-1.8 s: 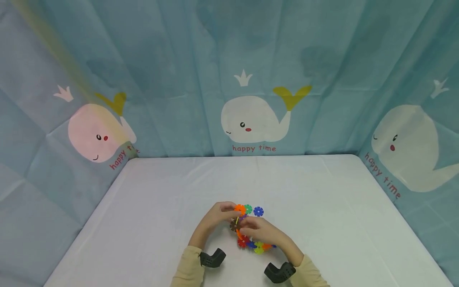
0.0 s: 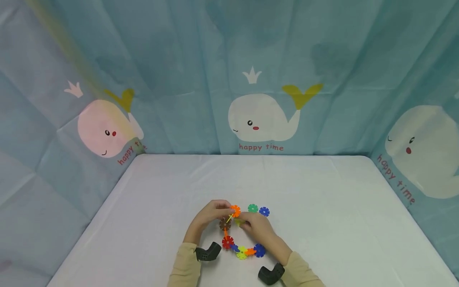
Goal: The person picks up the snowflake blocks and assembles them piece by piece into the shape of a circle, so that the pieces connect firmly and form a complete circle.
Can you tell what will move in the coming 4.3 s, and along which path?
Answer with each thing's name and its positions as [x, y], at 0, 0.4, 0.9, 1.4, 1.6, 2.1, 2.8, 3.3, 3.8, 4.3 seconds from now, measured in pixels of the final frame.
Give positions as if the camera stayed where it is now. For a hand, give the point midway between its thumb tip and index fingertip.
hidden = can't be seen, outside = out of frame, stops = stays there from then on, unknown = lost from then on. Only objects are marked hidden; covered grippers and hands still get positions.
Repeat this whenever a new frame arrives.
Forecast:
multicolored snowflake block chain: [232, 238] [233, 239] [240, 242] [237, 244] [235, 244] [233, 241] [233, 242] [244, 243] [244, 246] [244, 247]
yellow snowflake block: [238, 220] [247, 209] [253, 211] [251, 213] [250, 214] [244, 209] [244, 210] [251, 211] [252, 214] [251, 216]
purple snowflake block: [249, 218] [249, 218] [249, 218] [249, 218] [249, 218] [249, 218] [256, 222] [260, 209] [259, 212] [259, 213]
left hand: [229, 214] [230, 213] [239, 215] [237, 218] [237, 217] [234, 211] [236, 213] [242, 215] [242, 218] [242, 220]
right hand: [234, 224] [243, 212] [250, 215] [248, 217] [247, 217] [245, 222] [249, 224] [259, 210] [258, 213] [257, 214]

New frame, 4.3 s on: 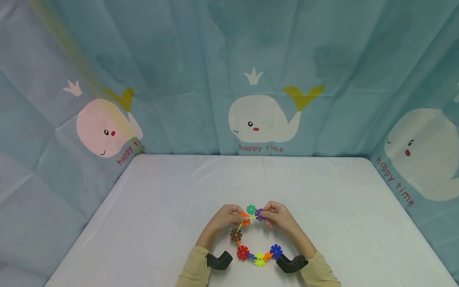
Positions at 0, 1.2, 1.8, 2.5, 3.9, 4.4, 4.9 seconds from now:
multicolored snowflake block chain: [244, 249] [241, 247] [237, 249] stops
yellow snowflake block: [252, 218] [247, 215] [234, 216] [228, 223] [236, 220] [236, 221] [234, 218]
purple snowflake block: [260, 214] [255, 213] [241, 212] [233, 216] [242, 213] [243, 215] [240, 212]
yellow snowflake block: hidden hidden hidden [232, 210] [251, 213] [251, 217] [249, 211]
left hand: [243, 222] [242, 216] [232, 215] [224, 220] [234, 218] [236, 217] [233, 215]
right hand: [257, 216] [253, 214] [252, 213] [231, 225] [247, 216] [246, 220] [248, 212]

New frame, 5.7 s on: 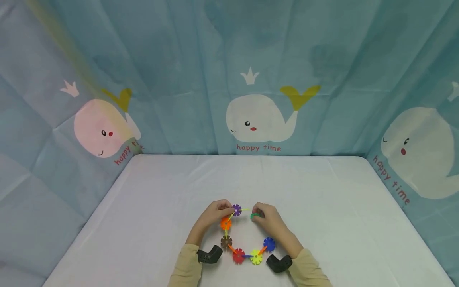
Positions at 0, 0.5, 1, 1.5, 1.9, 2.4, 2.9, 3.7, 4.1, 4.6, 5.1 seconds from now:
multicolored snowflake block chain: [233, 247] [233, 247] [233, 247] [235, 249] [238, 250] [245, 249] [243, 248] [242, 250] [245, 253] stops
yellow snowflake block: [231, 217] [231, 217] [232, 218] [233, 220] [235, 221] [239, 220] [238, 221] [234, 225] [233, 227] stops
purple snowflake block: [237, 210] [237, 211] [238, 211] [239, 214] [240, 215] [244, 213] [243, 214] [237, 214] [237, 219] stops
green snowflake block: [255, 215] [254, 208] [254, 210] [255, 213] [256, 214] [259, 211] [258, 213] [252, 210] [248, 209] stops
left hand: [229, 213] [229, 213] [230, 214] [231, 217] [233, 219] [236, 216] [237, 217] [243, 216] [242, 212] stops
right hand: [248, 218] [251, 209] [250, 210] [251, 212] [252, 214] [255, 211] [254, 212] [251, 210] [259, 206] [255, 214] [254, 213]

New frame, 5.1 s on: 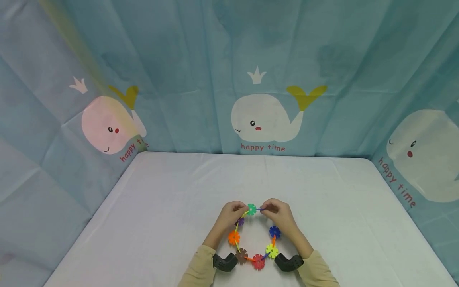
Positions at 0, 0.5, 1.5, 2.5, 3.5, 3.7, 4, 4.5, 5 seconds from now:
multicolored snowflake block chain: [250, 252] [252, 252] [252, 252] [254, 249] [257, 235] stops
right hand: [258, 212] [257, 209] [254, 214] [270, 229] [264, 213] stops

